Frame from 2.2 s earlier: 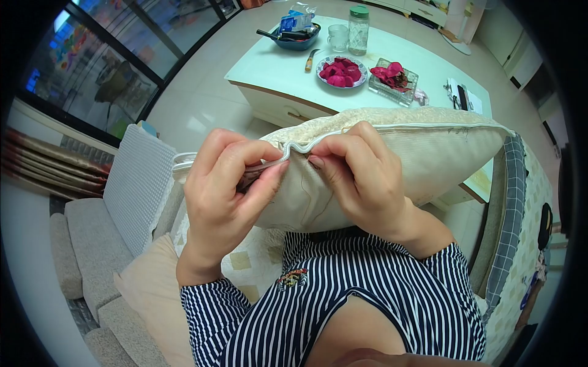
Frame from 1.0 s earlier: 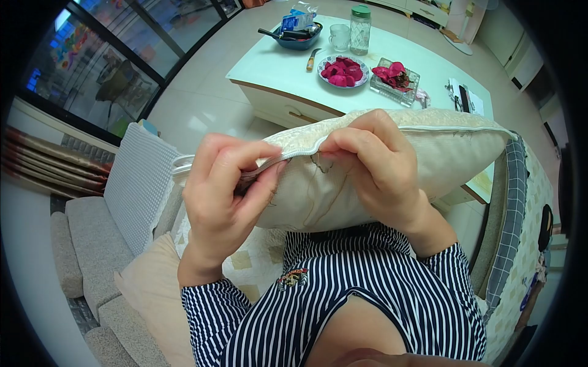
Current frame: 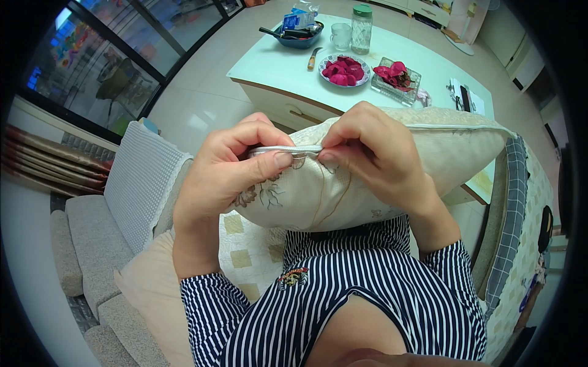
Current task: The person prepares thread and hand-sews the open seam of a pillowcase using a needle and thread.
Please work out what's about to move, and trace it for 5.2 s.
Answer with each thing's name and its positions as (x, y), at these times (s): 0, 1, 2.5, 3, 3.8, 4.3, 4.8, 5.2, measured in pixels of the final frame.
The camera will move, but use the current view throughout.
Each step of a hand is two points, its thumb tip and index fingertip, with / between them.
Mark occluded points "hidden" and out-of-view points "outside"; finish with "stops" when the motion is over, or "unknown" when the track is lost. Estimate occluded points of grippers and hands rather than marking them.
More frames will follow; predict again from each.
cream floral pillow with zippered pillowcase: (349, 174) (358, 162) (361, 151) (386, 157) (340, 183) (325, 188) (329, 182) (345, 173)
sewing needle with tan thread: (314, 155) (372, 237) hidden (317, 104) (312, 169) (337, 107) (324, 168) (297, 169)
left hand: (290, 161)/(291, 155) (278, 135)/(276, 129) (262, 105)/(261, 104) (274, 138)/(271, 128) (265, 165)/(257, 148) (237, 173)/(225, 162) (262, 182)/(247, 167) (259, 170)/(253, 164)
right hand: (328, 155)/(330, 141) (427, 272)/(415, 282) (303, 288)/(310, 280) (288, 152)/(299, 139) (308, 161)/(312, 143) (313, 160)/(313, 144) (337, 168)/(325, 130) (323, 190)/(306, 169)

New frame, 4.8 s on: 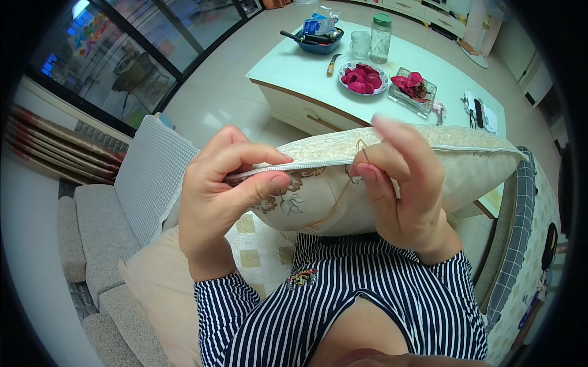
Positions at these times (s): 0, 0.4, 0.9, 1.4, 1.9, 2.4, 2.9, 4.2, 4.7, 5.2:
cream floral pillow with zippered pillowcase: (354, 183) (369, 176) (369, 174) (351, 187) (357, 185) (354, 187) (357, 179) (351, 186) (361, 180) (399, 174)
sewing needle with tan thread: (355, 169) (323, 169) (322, 169) (313, 172) (321, 163) (315, 171) (301, 167) (301, 164) (307, 159) hidden
left hand: (291, 179)/(276, 164) (288, 168)/(282, 161) (295, 175)/(278, 163) (287, 179)/(283, 157) (284, 170)/(296, 162) (278, 176)/(272, 167) (280, 176)/(268, 168) (269, 164)/(281, 154) (274, 165)/(278, 149) (281, 176)/(272, 156)
right hand: (364, 170)/(359, 133) (346, 191)/(334, 170) (339, 185)/(335, 167) (341, 174)/(329, 162) (342, 165)/(333, 154) (331, 173)/(315, 153) (319, 175)/(305, 151) (312, 166)/(303, 153) (323, 158)/(315, 145) (283, 174)/(279, 159)

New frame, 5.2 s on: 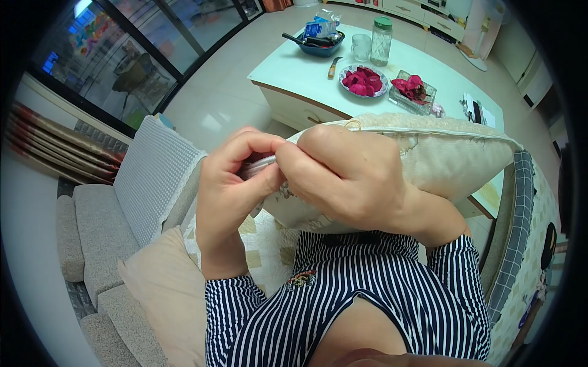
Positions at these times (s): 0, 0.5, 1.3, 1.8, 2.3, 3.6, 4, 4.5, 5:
cream floral pillow with zippered pillowcase: (404, 170) (399, 169) (369, 179) (396, 172) (378, 152) (397, 171) (401, 170) (395, 171) (370, 176)
sewing needle with tan thread: hidden hidden (528, 243) (324, 102) (308, 259) (279, 144) (270, 145) (258, 148) (289, 165)
left hand: (291, 171)/(282, 152) (264, 188)/(276, 146) (229, 134)/(247, 130) (233, 141)/(251, 138) (231, 115)/(247, 113) (225, 154)/(234, 140) (228, 158)/(234, 144) (267, 171)/(257, 167) (233, 155)/(251, 147)

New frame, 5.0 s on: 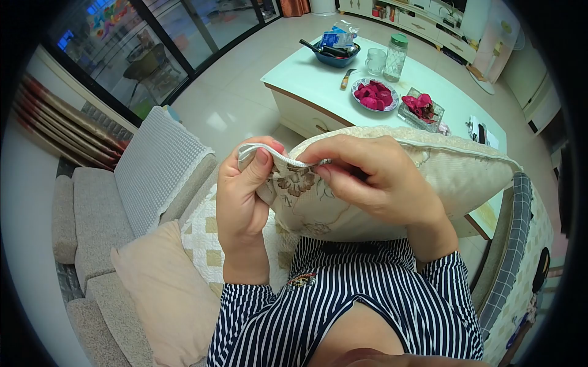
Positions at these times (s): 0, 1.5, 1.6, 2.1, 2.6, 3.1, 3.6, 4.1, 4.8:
cream floral pillow with zippered pillowcase: (386, 183) (380, 183) (381, 183) (377, 182) (384, 183) (384, 185) (389, 185) (400, 182) (401, 174)
sewing needle with tan thread: (312, 166) (314, 166) (309, 166) (309, 165) (309, 172) (309, 173) (300, 168) (272, 156) (309, 169)
left hand: (257, 150)/(273, 145) (260, 146)/(276, 140) (262, 147)/(280, 140) (268, 157)/(248, 150) (285, 168)/(275, 167) (268, 164)/(254, 162) (290, 175)/(276, 175) (299, 177)/(286, 175) (292, 165)/(275, 157)
right hand: (326, 173)/(308, 157) (329, 171)/(305, 154) (324, 169)/(305, 153) (327, 172)/(310, 154) (323, 181)/(307, 159) (325, 181)/(305, 161) (317, 174)/(308, 159) (309, 172)/(314, 158) (319, 184)/(318, 155)

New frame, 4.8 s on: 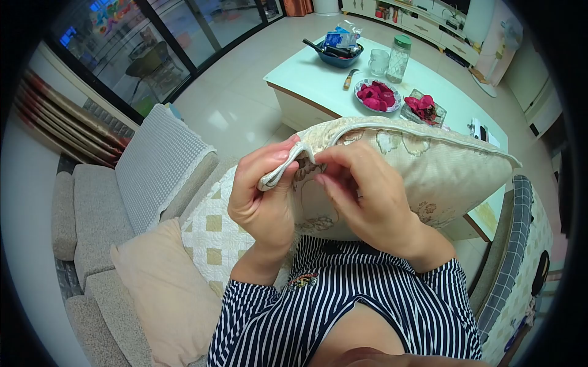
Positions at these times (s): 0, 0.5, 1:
cream floral pillow with zippered pillowcase: (404, 174) (409, 178) (389, 187)
left hand: (296, 163)/(280, 156) (278, 162)/(263, 156) (287, 180)/(272, 169)
right hand: (323, 183)/(322, 154) (327, 176)/(328, 162) (340, 170)/(327, 155)

